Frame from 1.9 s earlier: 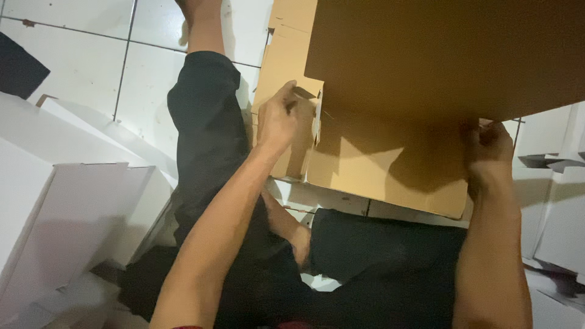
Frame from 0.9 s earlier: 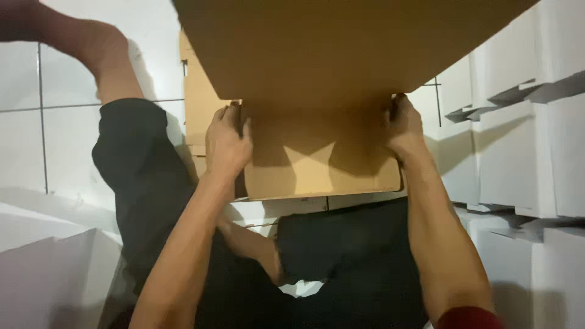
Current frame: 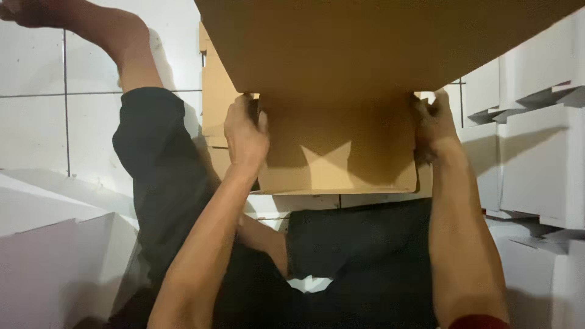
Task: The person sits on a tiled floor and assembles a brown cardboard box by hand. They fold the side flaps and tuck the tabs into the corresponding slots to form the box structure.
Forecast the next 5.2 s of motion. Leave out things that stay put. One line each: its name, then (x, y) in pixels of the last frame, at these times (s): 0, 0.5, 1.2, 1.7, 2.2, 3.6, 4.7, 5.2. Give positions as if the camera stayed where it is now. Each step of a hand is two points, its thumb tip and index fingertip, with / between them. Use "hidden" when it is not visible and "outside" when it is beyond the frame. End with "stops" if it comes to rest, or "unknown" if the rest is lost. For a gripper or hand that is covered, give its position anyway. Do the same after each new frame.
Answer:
brown cardboard box with lid: (336, 110) (337, 110) (335, 113) (339, 112) (337, 114) (337, 112) (330, 125) (330, 143)
left hand: (259, 112)/(251, 101) (262, 114)/(257, 103) (265, 114)/(264, 96) (269, 114)/(264, 94) (267, 116)/(264, 94) (268, 119)/(262, 101) (271, 129)/(267, 107) (261, 174)/(242, 138)
right hand: (416, 92)/(424, 89) (411, 106)/(408, 113) (412, 113)/(419, 99) (409, 106)/(416, 98) (430, 77)/(426, 74) (406, 98)/(412, 99) (402, 139)/(399, 126) (423, 145)/(407, 146)

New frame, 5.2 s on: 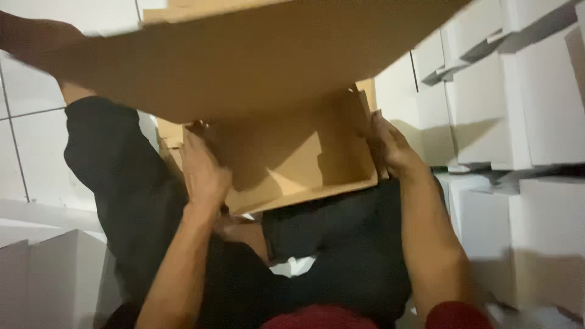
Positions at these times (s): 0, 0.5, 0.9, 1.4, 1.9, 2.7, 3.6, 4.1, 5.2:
brown cardboard box with lid: (283, 126) (266, 108) (257, 110) stops
left hand: (220, 168)/(195, 135) (240, 137)/(240, 119) (347, 119)/(326, 94) (344, 111)/(332, 99) (343, 122)/(329, 97) (327, 176)/(355, 148) (331, 177)/(345, 169) (334, 176)/(339, 171) (333, 179)/(340, 173)
right hand: (369, 114)/(360, 119) (351, 118)/(332, 114) (350, 119)/(337, 114) (340, 99)/(336, 96) (335, 91)/(332, 80) (358, 167)/(355, 149) (358, 176)/(357, 175) (360, 166)/(357, 165) (361, 159)/(360, 160)

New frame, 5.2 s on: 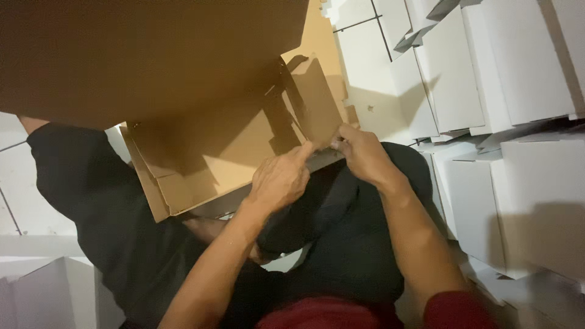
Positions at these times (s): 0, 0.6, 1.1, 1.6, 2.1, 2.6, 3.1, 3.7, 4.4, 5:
left hand: (302, 168)/(309, 161) (300, 168)/(320, 142) (300, 167)/(312, 135) (304, 167)/(310, 147) (300, 166)/(308, 152) (300, 164)/(316, 143) (299, 164)/(314, 134) (302, 164)/(307, 154) stops
right hand: (335, 141)/(335, 141) (340, 143)/(337, 142) (335, 146)/(332, 141) (332, 149)/(329, 122) (339, 140)/(340, 124) (335, 136)/(335, 146) (332, 142)/(326, 144) (330, 136)/(328, 143) (327, 141)/(327, 147) (327, 142)/(327, 148)

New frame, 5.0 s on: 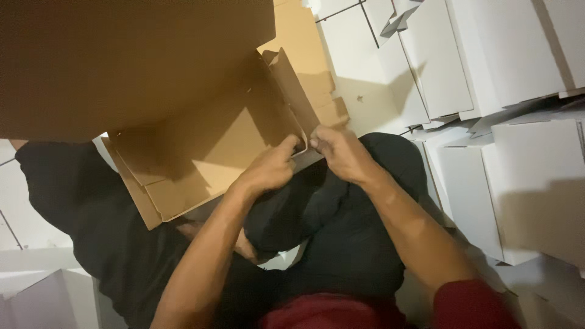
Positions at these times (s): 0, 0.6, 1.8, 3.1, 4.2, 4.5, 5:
left hand: (292, 164)/(299, 151) (291, 158)/(301, 142) (298, 157)/(298, 136) (291, 153)/(297, 139) (293, 157)/(297, 146) (293, 155)/(296, 141) (291, 158)/(293, 147)
right hand: (315, 138)/(316, 144) (311, 136)/(320, 142) (310, 140)/(307, 126) (313, 137)/(312, 128) (314, 146)/(308, 141) (312, 145)/(302, 130) (297, 122)/(301, 126)

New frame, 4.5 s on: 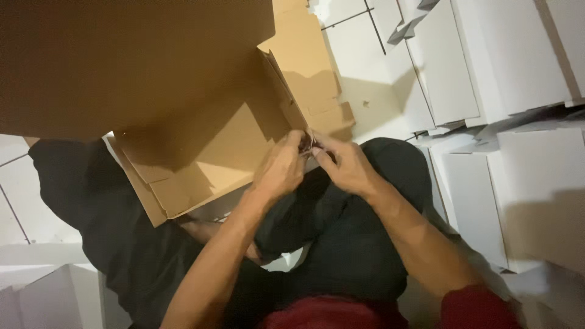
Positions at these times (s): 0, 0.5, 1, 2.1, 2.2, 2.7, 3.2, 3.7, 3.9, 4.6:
left hand: (298, 157)/(301, 143) (296, 160)/(297, 149) (297, 166)/(302, 163) (267, 74)/(260, 64) (269, 74)/(262, 63) (268, 70)/(265, 60) (266, 72)/(266, 61) (264, 71)/(269, 67) (268, 79)/(269, 73) (272, 70)/(262, 62)
right hand: (316, 148)/(306, 133) (302, 125)/(306, 128) (283, 114)/(281, 84) (286, 66)/(272, 60) (283, 65)/(269, 63) (287, 50)/(275, 59) (298, 52)/(284, 56) (293, 51)/(283, 57) (293, 50)/(282, 54) (281, 57)/(267, 64)

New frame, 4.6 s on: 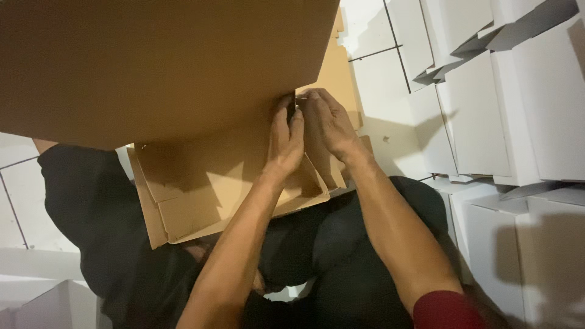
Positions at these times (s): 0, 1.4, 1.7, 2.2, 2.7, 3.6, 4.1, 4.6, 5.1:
brown cardboard box with lid: (222, 139) (221, 113) (218, 114) (212, 113) (211, 114) (226, 140) (229, 141) stops
left hand: (303, 104)/(291, 93) (302, 126)/(307, 104) (315, 188)/(300, 140) (293, 205)/(298, 156) (290, 202)/(298, 161) (327, 197)/(332, 193) (293, 147)/(291, 124) (297, 122)/(290, 103) (304, 127)/(292, 108)
right hand: (313, 93)/(297, 96) (314, 105)/(306, 94) (310, 113)/(307, 101) (314, 109)/(302, 100) (307, 141)/(312, 136) (289, 128)/(299, 110) (307, 132)/(302, 98) (309, 137)/(306, 105) (306, 133)/(298, 99)

